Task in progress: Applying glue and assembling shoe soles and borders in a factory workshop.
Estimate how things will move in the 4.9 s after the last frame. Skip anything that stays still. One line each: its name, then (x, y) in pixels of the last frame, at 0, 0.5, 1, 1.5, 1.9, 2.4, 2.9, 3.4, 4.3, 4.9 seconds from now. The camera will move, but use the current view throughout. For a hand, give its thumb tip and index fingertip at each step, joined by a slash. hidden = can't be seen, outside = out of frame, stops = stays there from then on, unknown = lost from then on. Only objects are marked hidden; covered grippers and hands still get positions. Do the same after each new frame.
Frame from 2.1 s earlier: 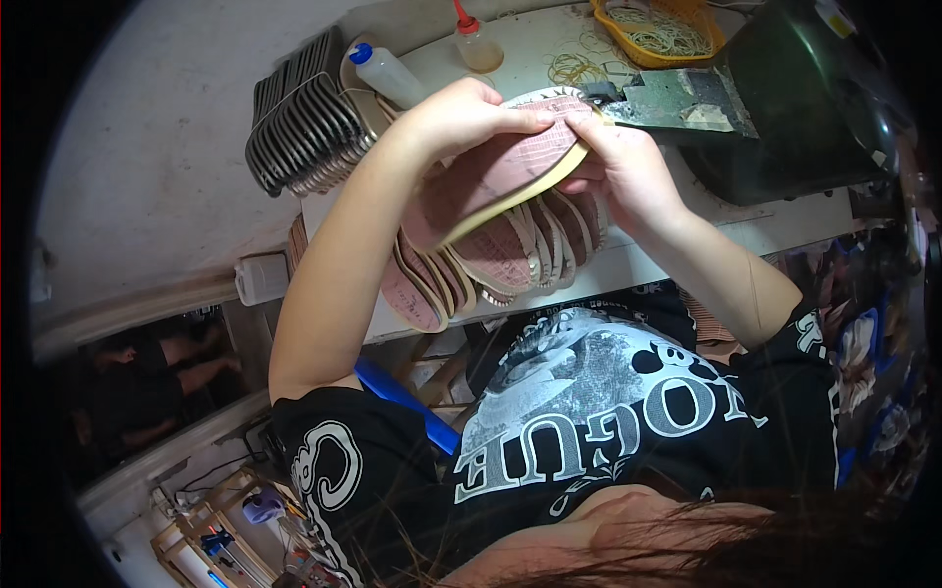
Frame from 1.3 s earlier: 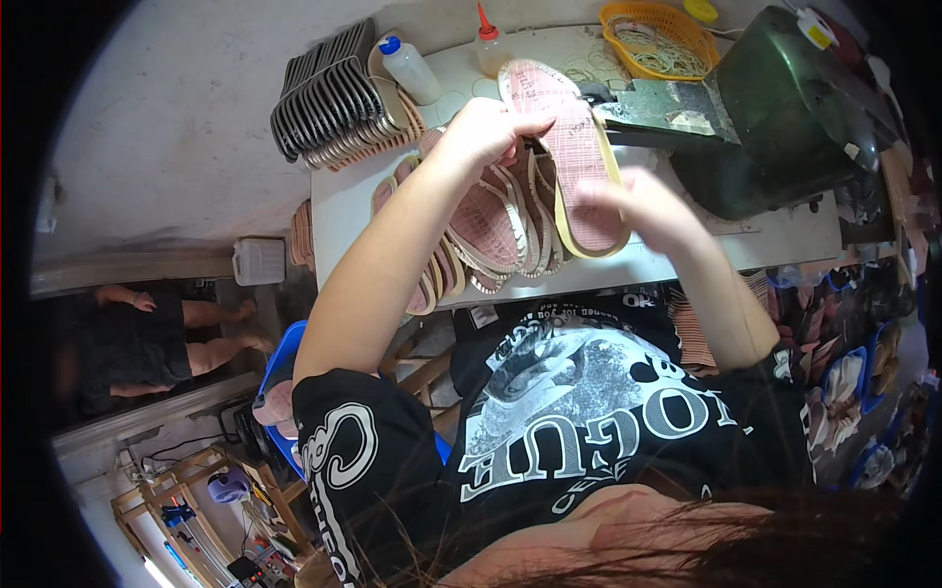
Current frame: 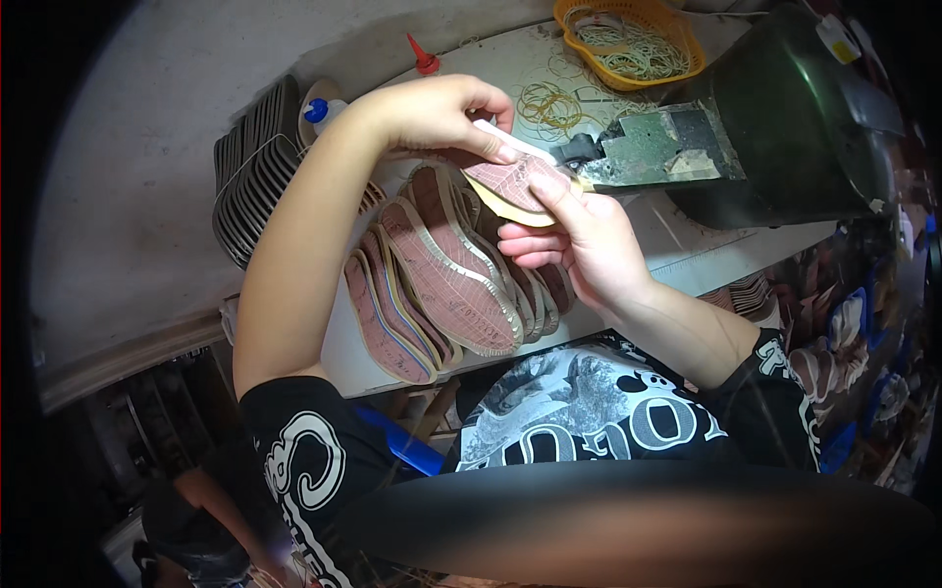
pink insole with gold border: (503, 176) (462, 256) (579, 243) (549, 187) (474, 268) (494, 318) (451, 262) (460, 291) stops
pink insole with gold border: (383, 323) (383, 323) (383, 323) (383, 323) (383, 323) (383, 323) (385, 313) (355, 359) (529, 261) (536, 196)
left hand: (513, 161)/(493, 149) (517, 188)/(489, 198) (537, 174)/(526, 212) (518, 112)/(490, 147) (432, 245)/(411, 203) (440, 346)/(358, 292) (395, 306)/(358, 307) (363, 358)/(333, 327) (577, 279)/(522, 222) (524, 121)/(491, 119)
right hand: (544, 176)/(514, 200) (554, 171)/(533, 187) (565, 207)/(548, 214) (577, 211)/(555, 210) (532, 334)/(512, 314) (579, 332)/(553, 352) (482, 304)/(470, 246) (559, 355)/(537, 337) (568, 303)/(563, 306) (585, 248)/(559, 229)

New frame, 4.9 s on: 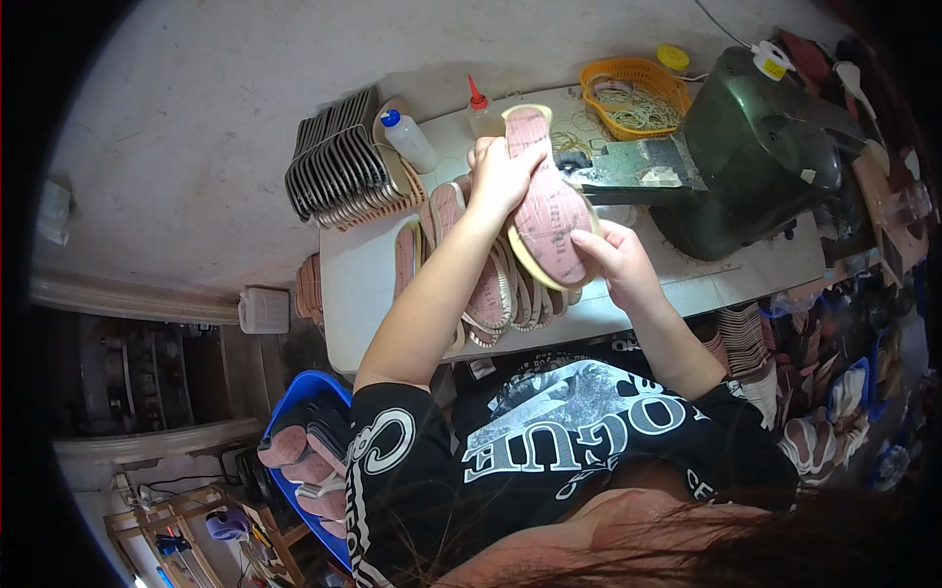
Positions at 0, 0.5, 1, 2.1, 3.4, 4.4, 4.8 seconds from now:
pink insole with gold border: (546, 198) (538, 194) (522, 185) (492, 231) (543, 197) (534, 193) (496, 208)
left hand: (545, 149)/(522, 151) (533, 120)/(491, 120) (538, 175)/(527, 158) (521, 182)/(505, 192) (522, 141)/(509, 162) (540, 177)/(524, 161) (533, 189)/(520, 195)
right hand: (578, 232)/(561, 223) (553, 233)/(533, 237) (553, 195)/(530, 205) (557, 177)/(540, 189) (556, 244)/(544, 251) (563, 197)/(539, 205) (570, 187)/(545, 199)

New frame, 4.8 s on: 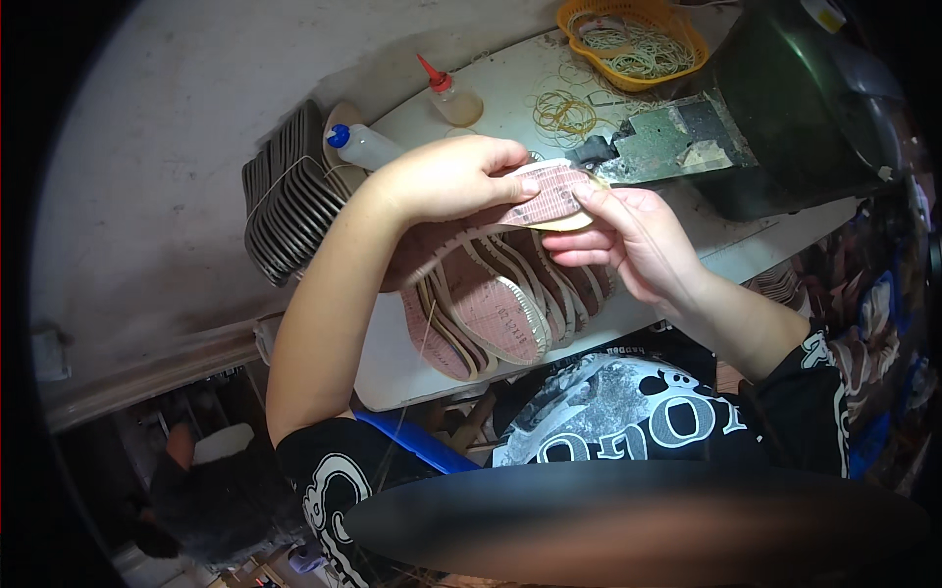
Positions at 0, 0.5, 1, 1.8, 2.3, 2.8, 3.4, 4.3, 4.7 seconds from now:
pink insole with gold border: (493, 213) (508, 271) (600, 232) (546, 320) (617, 349) (582, 375) (673, 351) (673, 340) (667, 334)
left hand: (535, 189)/(520, 196) (543, 179)/(530, 210) (548, 156)/(518, 203) (449, 335)/(478, 224) (615, 374)/(551, 326) (538, 413)/(563, 264) (694, 374)/(679, 289) (695, 370)/(682, 279) (689, 362)/(666, 267)
right hand: (585, 184)/(553, 201) (575, 181)/(556, 192) (642, 250)/(621, 260) (599, 328)/(572, 332) (610, 317)/(600, 388) (629, 351)/(641, 287) (704, 361)/(707, 281) (710, 347)/(691, 272) (699, 330)/(679, 275)

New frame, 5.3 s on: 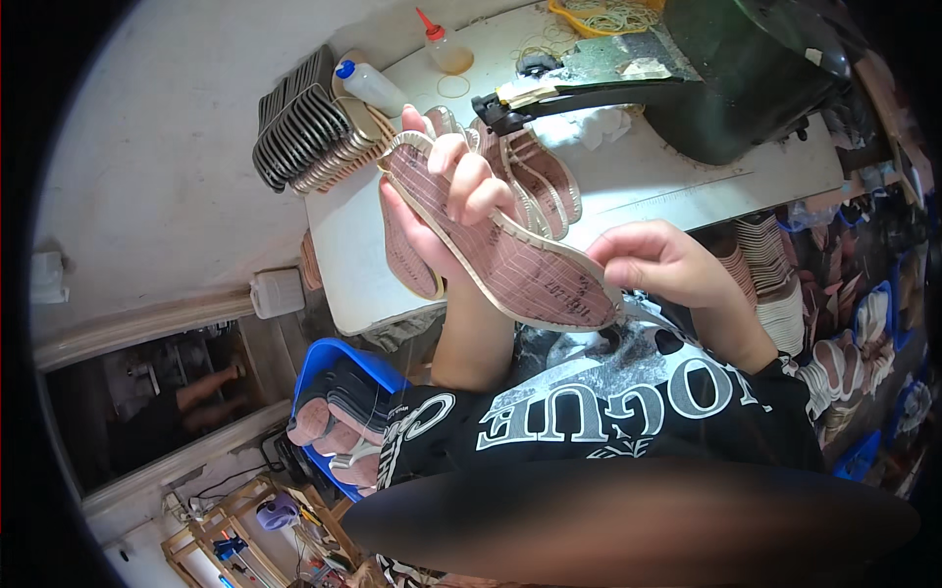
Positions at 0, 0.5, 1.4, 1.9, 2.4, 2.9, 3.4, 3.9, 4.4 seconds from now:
pink insole with gold border: (497, 243) (515, 207) (479, 95) (476, 163) (517, 235) (429, 284) (409, 281) (408, 276) (409, 268)
white glue bottle with blue cap: (371, 88) (371, 88) (371, 88) (371, 88) (371, 88) (371, 88) (371, 88) (375, 62) (369, 169)
left hand: (380, 181)/(411, 113) (507, 192)/(519, 181) (495, 89)/(467, 91) (479, 142)/(460, 167) (522, 250)/(524, 226) (405, 248)/(391, 222) (360, 272)/(346, 268) (362, 272)/(348, 267) (360, 259)/(352, 244)
right hand: (609, 258)/(581, 263) (574, 172)/(561, 190) (511, 104)/(477, 139) (520, 131)/(514, 179) (537, 197)/(532, 175) (439, 142)/(433, 96) (467, 68)/(495, 47) (401, 83)/(405, 44) (439, 116)/(413, 92)

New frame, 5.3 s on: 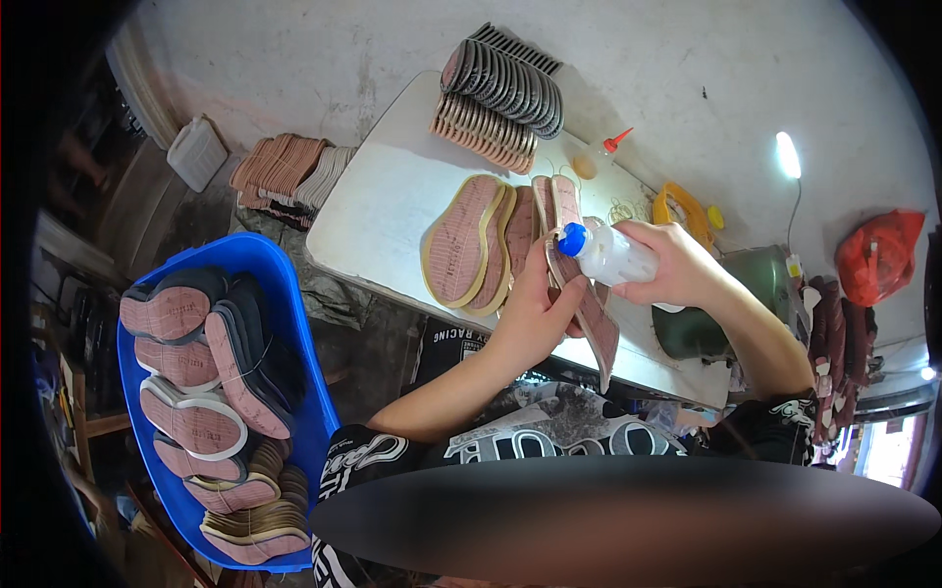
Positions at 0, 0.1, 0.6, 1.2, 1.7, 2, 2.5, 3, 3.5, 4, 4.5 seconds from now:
pink insole with gold border: (586, 306) (585, 303) (583, 304) (568, 300) (528, 293) (505, 279) (394, 289) (382, 279) (415, 167) (409, 197) (409, 197)
pink insole with gold border: (461, 241) (461, 241) (461, 241) (461, 241) (461, 241) (461, 241) (461, 241) (461, 241) (461, 241) (460, 228) (601, 263)
white glue bottle with blue cap: (608, 253) (604, 250) (599, 247) (596, 232) (633, 168) (609, 144) (592, 120) (566, 122) stops
left hand: (582, 285)/(565, 238) (582, 282)/(566, 239) (579, 282)/(560, 236) (546, 261)/(527, 220) (485, 229)/(488, 209) (467, 218)/(474, 205) (397, 224)/(391, 218) (400, 215)/(394, 209) (431, 184)/(405, 146) (463, 238)/(429, 196) (600, 257)/(587, 242)
right hand: (624, 295)/(608, 235) (623, 292)/(607, 233) (622, 288)/(609, 230) (609, 281)/(606, 231) (625, 182)/(631, 152) (610, 155)/(625, 137) (571, 134)/(599, 122) (562, 140)/(584, 139) (625, 294)/(638, 236) (573, 351)/(558, 336) (598, 323)/(591, 285)

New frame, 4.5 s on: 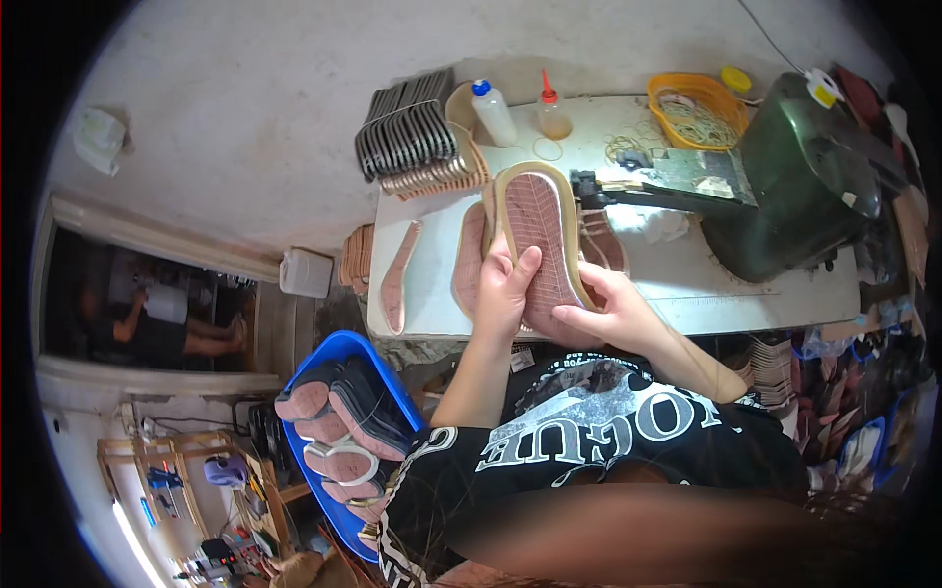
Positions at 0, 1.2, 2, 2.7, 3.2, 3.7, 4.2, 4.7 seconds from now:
pink insole with gold border: (542, 250) (600, 189) (606, 177) (588, 155) (561, 175) (596, 241) (616, 216) (615, 178)
left hand: (533, 247)/(537, 228) (595, 146)/(580, 140) (599, 137)/(575, 144) (599, 173)/(589, 152) (592, 177)/(557, 175) (608, 175)/(588, 208) (605, 175)/(572, 188) (597, 141)/(569, 157)
right hand: (563, 313)/(552, 273) (616, 225)/(600, 228) (611, 229)/(589, 239) (623, 182)/(595, 192) (621, 176)/(600, 189) (599, 229)/(590, 231) (623, 217)/(614, 228) (618, 226)/(600, 235)

